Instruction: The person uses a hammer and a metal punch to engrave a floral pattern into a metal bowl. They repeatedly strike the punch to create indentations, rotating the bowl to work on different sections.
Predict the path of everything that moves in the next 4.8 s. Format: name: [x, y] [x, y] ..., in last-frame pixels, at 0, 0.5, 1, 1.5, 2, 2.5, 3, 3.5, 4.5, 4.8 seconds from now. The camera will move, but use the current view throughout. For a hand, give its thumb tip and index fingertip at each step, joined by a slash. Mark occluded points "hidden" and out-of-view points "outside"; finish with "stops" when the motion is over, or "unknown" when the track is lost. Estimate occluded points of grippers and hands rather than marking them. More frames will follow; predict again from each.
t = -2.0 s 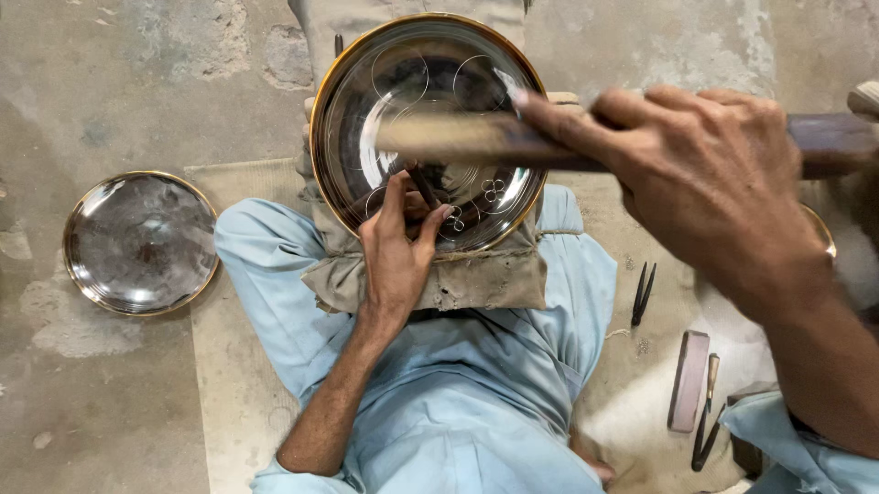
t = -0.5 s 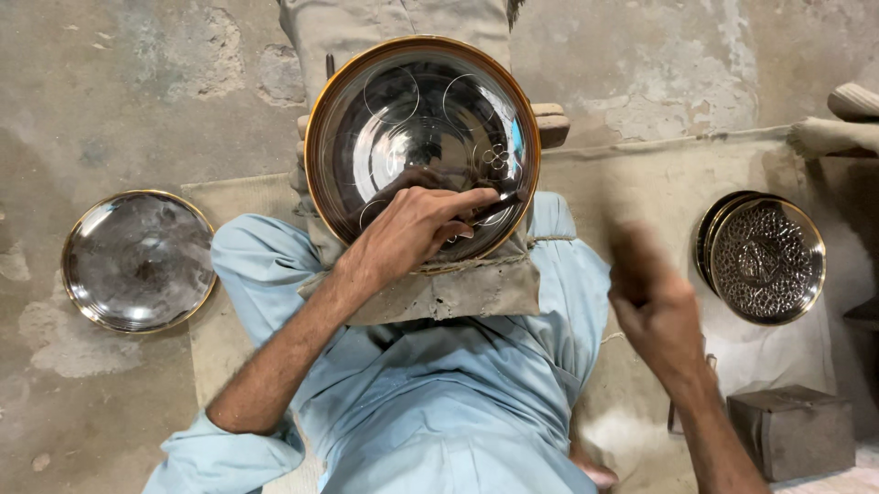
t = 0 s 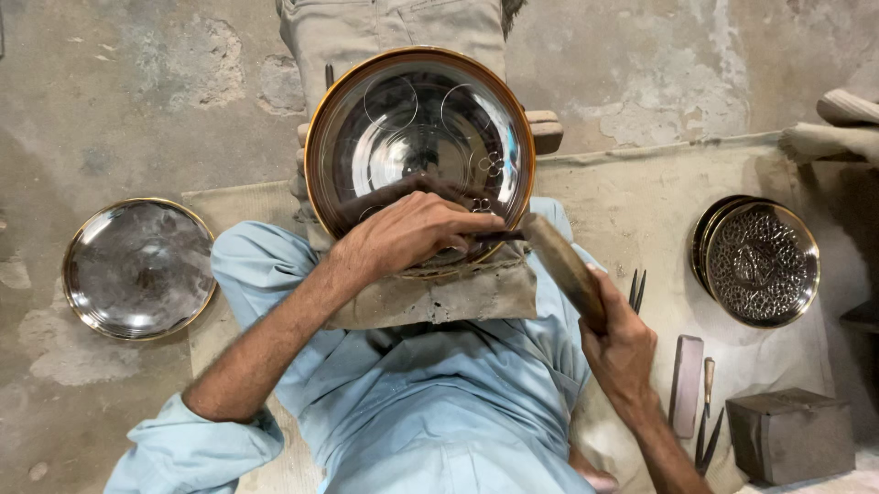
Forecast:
long wooden mallet stick: [580, 284] [599, 274] [606, 304] [589, 268] [606, 228] [608, 183] [613, 147] [614, 147] [603, 205] [632, 239]
dark metal punch: [497, 236] [509, 221] [512, 243] [509, 226] [481, 197] [427, 189] [428, 199] [435, 190] [474, 201] [481, 206]
left hand: [464, 236]/[507, 216] [480, 236]/[518, 206] [479, 225]/[524, 226] [473, 232]/[513, 211] [460, 223]/[488, 185] [444, 211]/[423, 174] [447, 212]/[424, 182] [449, 210]/[426, 167] [461, 227]/[470, 180] [467, 236]/[489, 192]
right hand: [587, 313]/[600, 275] [592, 310]/[618, 267] [582, 306]/[590, 296] [599, 291]/[612, 258] [618, 258]/[620, 211] [615, 226]/[617, 156] [606, 149]/[537, 128] [609, 156]/[562, 126] [634, 238]/[614, 177] [626, 257]/[649, 209]

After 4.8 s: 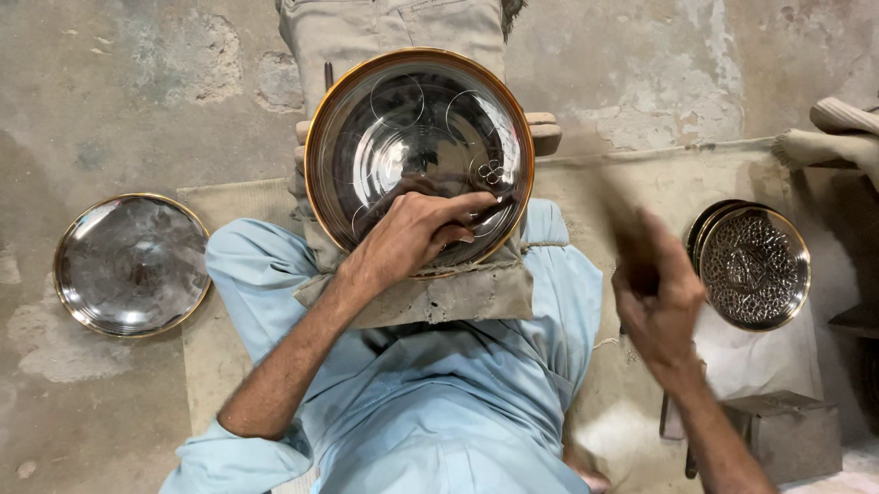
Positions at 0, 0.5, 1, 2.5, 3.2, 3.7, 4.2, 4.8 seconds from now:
long wooden mallet stick: [632, 244] [634, 309] [631, 283] [584, 275] [573, 279] [589, 254] [563, 236] [560, 219]
dark metal punch: [483, 209] [503, 243] [443, 189] [460, 239] [462, 237] [442, 223] [439, 214] [404, 206]
left hand: [469, 238]/[492, 195] [467, 250]/[510, 226] [445, 221]/[457, 168] [427, 251]/[467, 224] [415, 246]/[471, 217] [425, 245]/[456, 205] [423, 243]/[438, 195] [416, 233]/[401, 186]
right hand: [625, 262]/[649, 214] [603, 306]/[626, 296] [593, 305]/[616, 285] [575, 304]/[597, 262] [563, 310]/[590, 263] [579, 287]/[584, 233] [584, 276]/[572, 220] [584, 249]/[562, 192]

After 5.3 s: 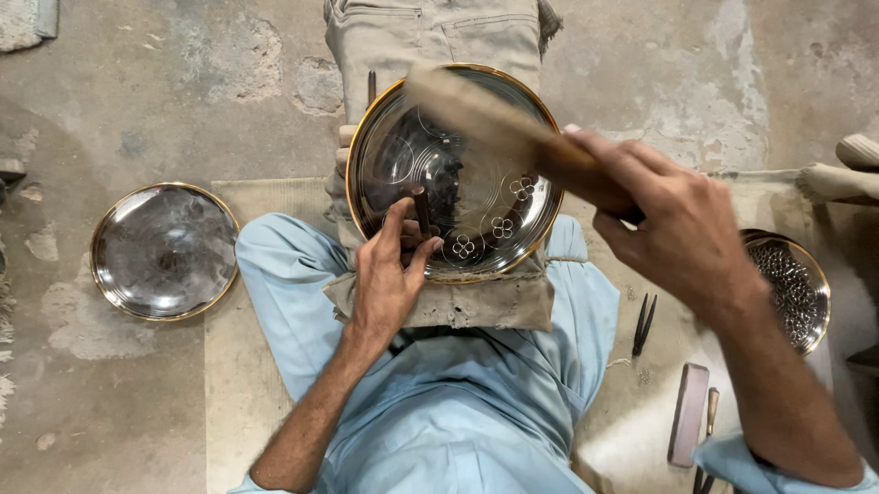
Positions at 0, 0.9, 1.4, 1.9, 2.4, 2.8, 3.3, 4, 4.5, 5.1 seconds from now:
long wooden mallet stick: [563, 162] [583, 195] [589, 243] [582, 284] [572, 299] [573, 245] [564, 174] [580, 192] [582, 213] [574, 273]
dark metal punch: [422, 211] [444, 212] [471, 224] [483, 240] [462, 238] [421, 207] [416, 211] [423, 211] [441, 212] [472, 243]
left hand: [438, 242]/[416, 194] [443, 243]/[441, 197] [453, 255]/[468, 208] [456, 262]/[489, 223] [430, 245]/[485, 218] [429, 242]/[413, 194] [430, 241]/[411, 193] [434, 247]/[417, 197] [439, 249]/[433, 196] [443, 257]/[485, 227]
right hand: [602, 210]/[581, 141] [615, 219]/[583, 170] [604, 282]/[610, 224] [597, 326]/[604, 275] [583, 350]/[592, 292] [579, 281]/[590, 226] [590, 196]/[568, 149] [593, 204]/[550, 169] [597, 243]/[570, 191] [576, 318]/[594, 258]

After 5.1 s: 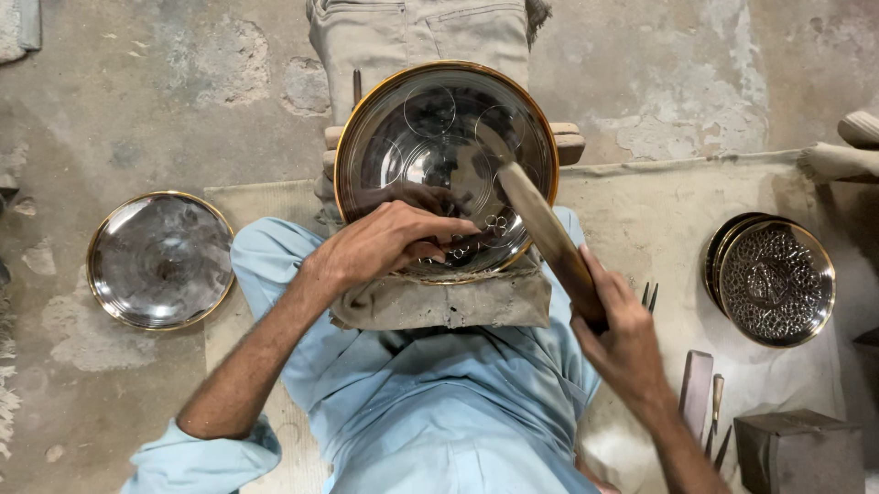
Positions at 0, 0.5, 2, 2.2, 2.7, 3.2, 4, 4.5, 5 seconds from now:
long wooden mallet stick: [569, 268] [549, 312] [538, 162] [515, 139] [545, 171] [581, 270] [620, 245] [598, 180] [577, 167]
dark metal punch: [463, 242] [470, 250] [388, 214] [388, 214] [421, 207] [470, 235] [462, 225] [442, 209] [433, 205]
left hand: [434, 257]/[475, 225] [435, 256]/[481, 235] [409, 241]/[381, 199] [411, 242]/[382, 201] [427, 237]/[414, 191] [444, 254]/[485, 220] [436, 245]/[461, 207] [436, 240]/[436, 192] [430, 244]/[421, 195]
right hand: [573, 312]/[588, 252] [548, 362]/[570, 307] [562, 178]/[509, 155] [548, 178]/[520, 111] [590, 216]/[569, 152] [578, 311]/[605, 262] [590, 283]/[632, 234] [593, 222]/[618, 152] [593, 217]/[595, 148]

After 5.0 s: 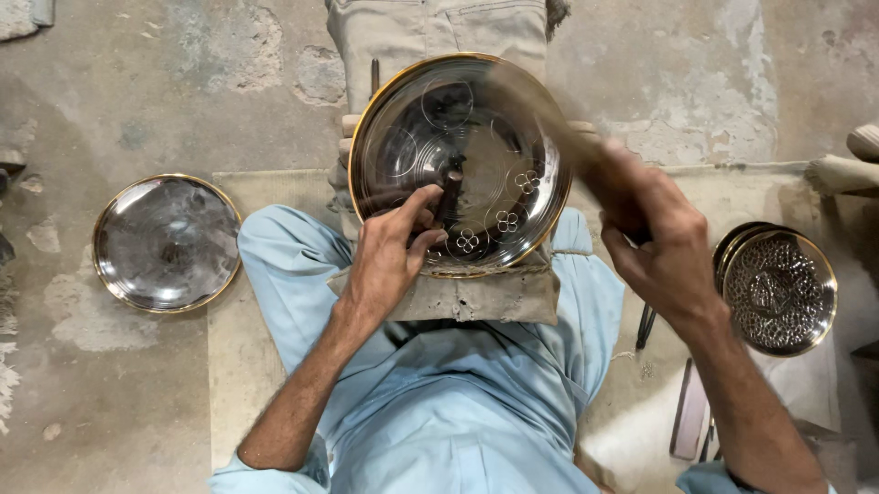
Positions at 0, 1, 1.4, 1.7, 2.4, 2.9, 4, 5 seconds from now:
long wooden mallet stick: [597, 167] [556, 142] [598, 172] [564, 155] [607, 211] [599, 237] [586, 142] [623, 203]
dark metal punch: [448, 199] [415, 207] [419, 210] [422, 204] [453, 208] [468, 213] [367, 199] [486, 215]
left hand: [442, 238]/[437, 188] [436, 231]/[412, 190] [440, 230]/[412, 189] [441, 230]/[424, 189] [447, 239]/[446, 190] [455, 243]/[466, 197] [387, 229]/[365, 183] [468, 236]/[496, 194]
right hand: [610, 219]/[618, 149] [600, 180]/[578, 110] [591, 173]/[534, 152] [592, 178]/[558, 136] [624, 235]/[594, 190] [619, 267]/[610, 216] [561, 182]/[586, 150] [601, 250]/[644, 204]

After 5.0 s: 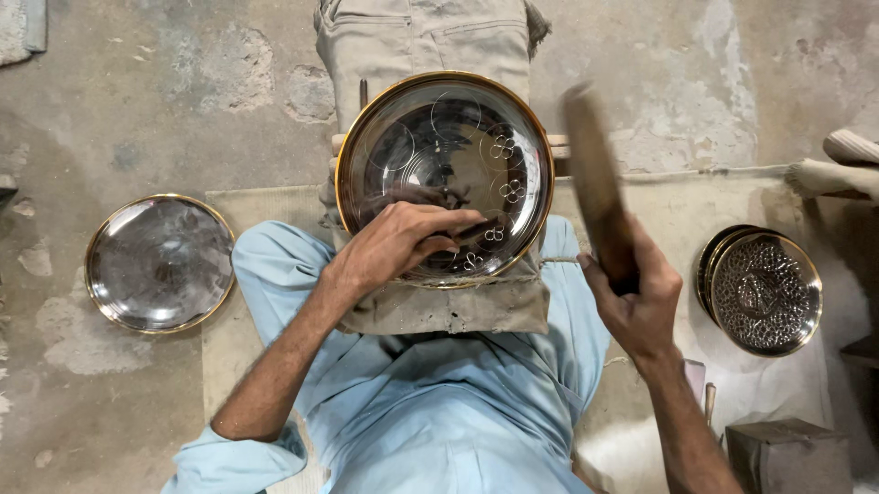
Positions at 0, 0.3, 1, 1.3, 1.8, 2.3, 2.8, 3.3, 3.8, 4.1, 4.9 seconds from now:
long wooden mallet stick: [604, 213] [599, 246] [581, 186] [586, 203] [558, 181] [594, 214] [562, 163] [660, 196] [627, 223] [613, 264] [575, 245]
dark metal punch: [472, 229] [474, 227] [436, 212] [423, 215] [417, 217] [458, 214] [397, 185] [453, 197] [487, 215] [489, 219] [485, 213]
left hand: [456, 249]/[482, 209] [457, 251]/[485, 213] [439, 238]/[427, 197] [439, 238]/[416, 198] [436, 233]/[416, 197] [444, 239]/[454, 197] [415, 218]/[387, 160] [451, 226]/[454, 175] [470, 238]/[504, 204] [469, 241]/[508, 214] [463, 232]/[499, 202]
right hand: [586, 258]/[624, 212] [595, 274]/[610, 226] [602, 231]/[596, 169] [590, 213]/[545, 172] [578, 200]/[551, 150] [596, 247]/[608, 182] [537, 214]/[560, 191] [554, 231]/[580, 216] [579, 261]/[594, 245] [576, 288]/[596, 271] [590, 285]/[597, 261]

